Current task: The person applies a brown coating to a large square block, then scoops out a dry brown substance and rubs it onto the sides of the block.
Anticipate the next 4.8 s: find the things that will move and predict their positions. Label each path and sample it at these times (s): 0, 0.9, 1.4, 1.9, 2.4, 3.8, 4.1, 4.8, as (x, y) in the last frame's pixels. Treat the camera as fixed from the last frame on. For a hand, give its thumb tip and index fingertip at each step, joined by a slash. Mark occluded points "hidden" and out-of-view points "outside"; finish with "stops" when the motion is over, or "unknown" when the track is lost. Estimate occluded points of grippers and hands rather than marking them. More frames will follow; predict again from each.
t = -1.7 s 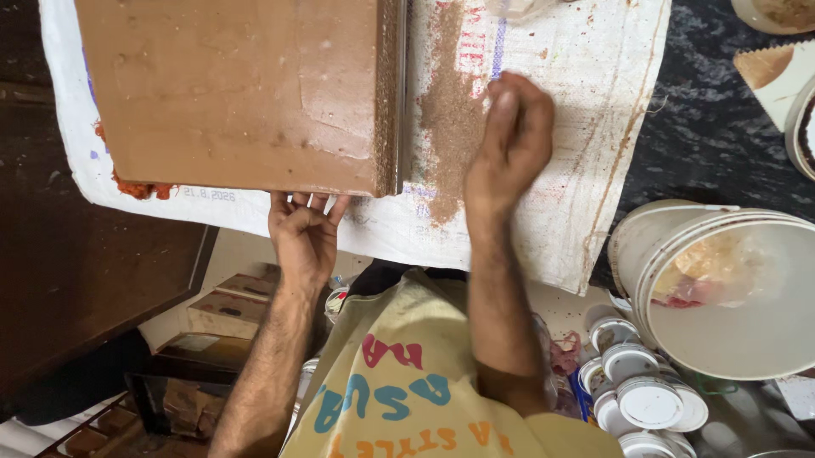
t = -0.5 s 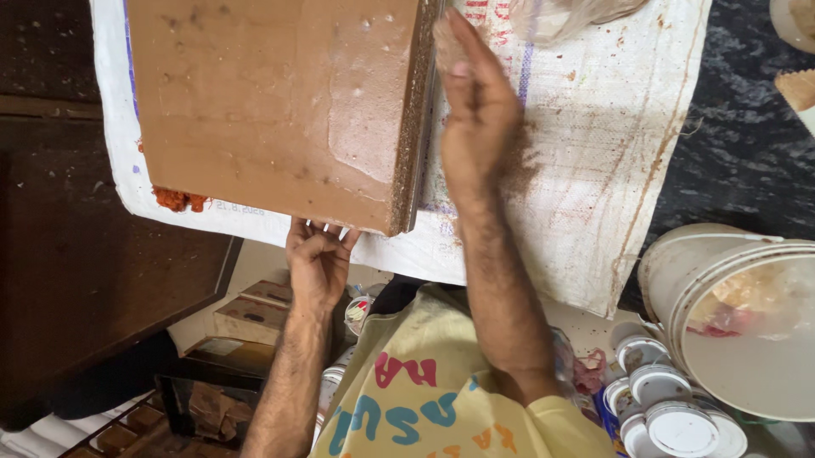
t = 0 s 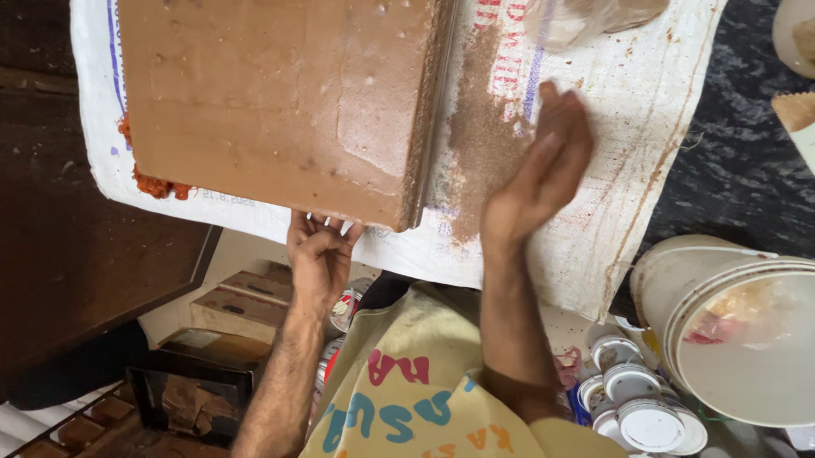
large chocolate-coated rectangular cake block: (276, 84) (272, 86) (252, 92) (267, 81) (255, 56) (266, 91) (272, 91) (254, 87)
left hand: (338, 239)/(316, 184) (336, 244)/(317, 190) (335, 244)/(313, 190) (337, 239)/(320, 189) (349, 213)/(325, 156) (258, 268)/(245, 218) (263, 263)/(249, 216) (282, 244)/(255, 190)
right hand: (549, 139)/(561, 96) (438, 112)/(458, 41) (414, 176)/(420, 97) outside (444, 217)/(503, 175) outside outside (368, 220)/(392, 139)

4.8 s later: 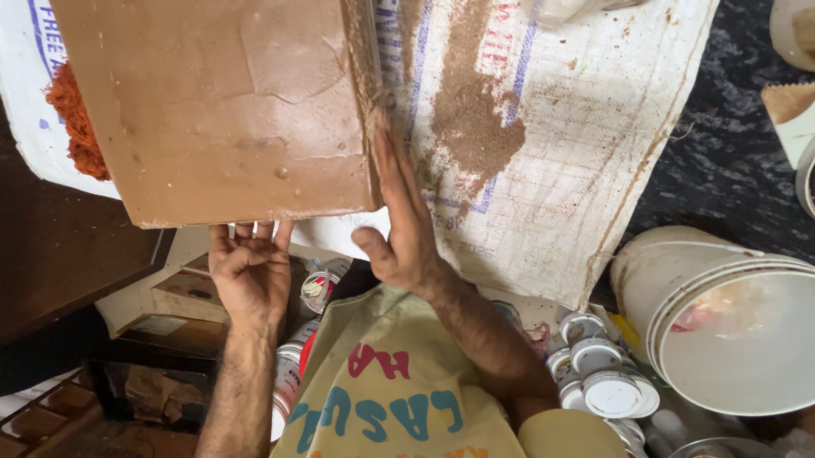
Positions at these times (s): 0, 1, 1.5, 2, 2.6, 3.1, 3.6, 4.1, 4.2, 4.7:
large chocolate-coated rectangular cake block: (223, 79) (221, 74) (224, 81) (233, 84) (216, 81) (247, 103) (248, 119) (230, 109) (233, 99) (252, 93)
left hand: (264, 252)/(230, 194) (255, 269)/(228, 222) (256, 270)/(236, 228) (250, 267)/(232, 236) (230, 265)/(218, 223) (267, 254)/(250, 207) (282, 254)/(255, 205) (263, 260)/(237, 211) (259, 263)/(236, 219) (237, 269)/(229, 234)
right hand: (365, 232)/(386, 141) (380, 129)/(386, 52) (376, 144)/(380, 64) outside outside (513, 167)/(518, 148) (435, 186)/(424, 172) (453, 209)/(454, 195) (488, 176)/(490, 162) outside

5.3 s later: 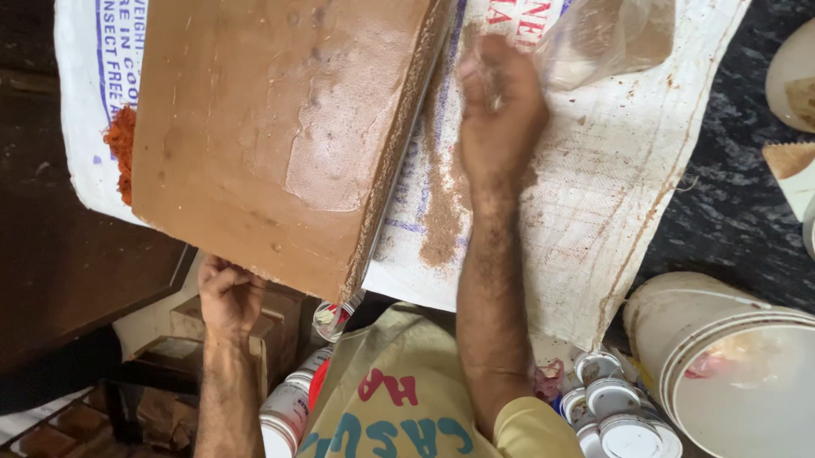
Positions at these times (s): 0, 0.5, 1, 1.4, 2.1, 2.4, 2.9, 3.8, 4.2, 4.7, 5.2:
large chocolate-coated rectangular cake block: (280, 117) (293, 112) (235, 127) (248, 123) (278, 98) (285, 93) (244, 80) (285, 97) (267, 115) (269, 112) (286, 109)
left hand: (241, 273)/(238, 248) (266, 279)/(260, 238) (268, 275)/(251, 226) (276, 267)/(255, 213) (250, 270)/(245, 233) (246, 277)/(240, 234) (294, 271)/(281, 210) (263, 289)/(243, 249) (305, 292)/(285, 240) (294, 267)/(284, 222) (310, 261)/(297, 212)
right hand: (484, 62)/(486, 52) outside (378, 242)/(366, 226) (391, 228)/(423, 157) (471, 59)/(521, 7) outside (402, 199)/(384, 194) (463, 198)/(524, 146) (460, 114)/(471, 93) (520, 93)/(522, 70) (505, 14)/outside

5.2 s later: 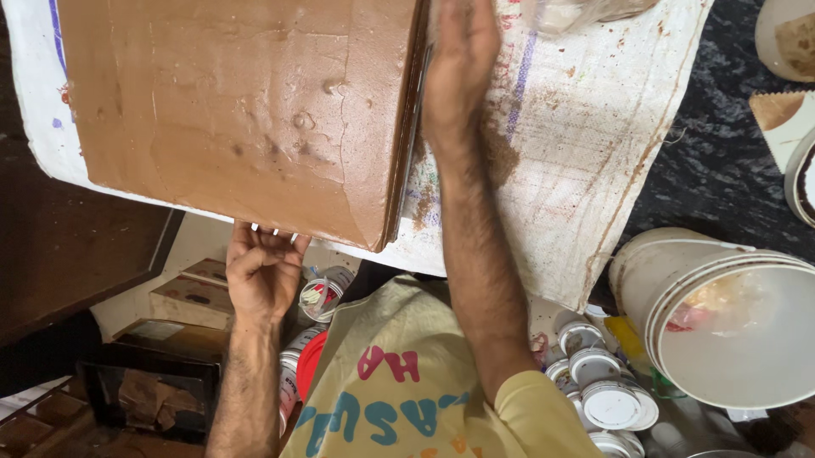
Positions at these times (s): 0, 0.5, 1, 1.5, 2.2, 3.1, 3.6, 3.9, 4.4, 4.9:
large chocolate-coated rectangular cake block: (244, 95) (227, 95) (240, 86) (213, 83) (207, 87) (225, 87) (226, 90) (209, 80) (220, 73) (202, 78)
left hand: (276, 253)/(262, 203) (286, 251)/(262, 197) (299, 253)/(274, 196) (261, 247)/(243, 198) (268, 243)/(244, 198) (272, 230)/(246, 175) (273, 242)/(249, 197) (269, 242)/(244, 193) (278, 247)/(259, 189) (293, 226)/(258, 165)
right hand: outside (387, 251)/(401, 153) (581, 79)/(570, 48) (405, 41)/(405, 21) (386, 134)/(369, 112) (437, 145)/(474, 95) (416, 16)/outside (391, 182)/(397, 92) (414, 51)/(400, 31) (397, 223)/(466, 180)

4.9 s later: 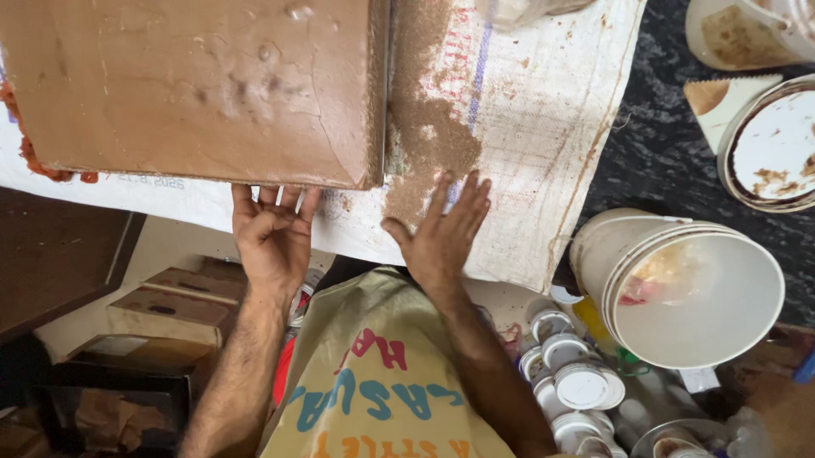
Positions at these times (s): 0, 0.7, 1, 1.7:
large chocolate-coated rectangular cake block: (201, 66) (218, 90) (213, 93) (218, 85)
left hand: (287, 215)/(253, 154) (231, 289)/(212, 230) (202, 270)/(187, 226) (215, 262)/(202, 217)
right hand: (387, 216)/(455, 175) (420, 93)/(424, 80) (446, 68)/(439, 68) unknown

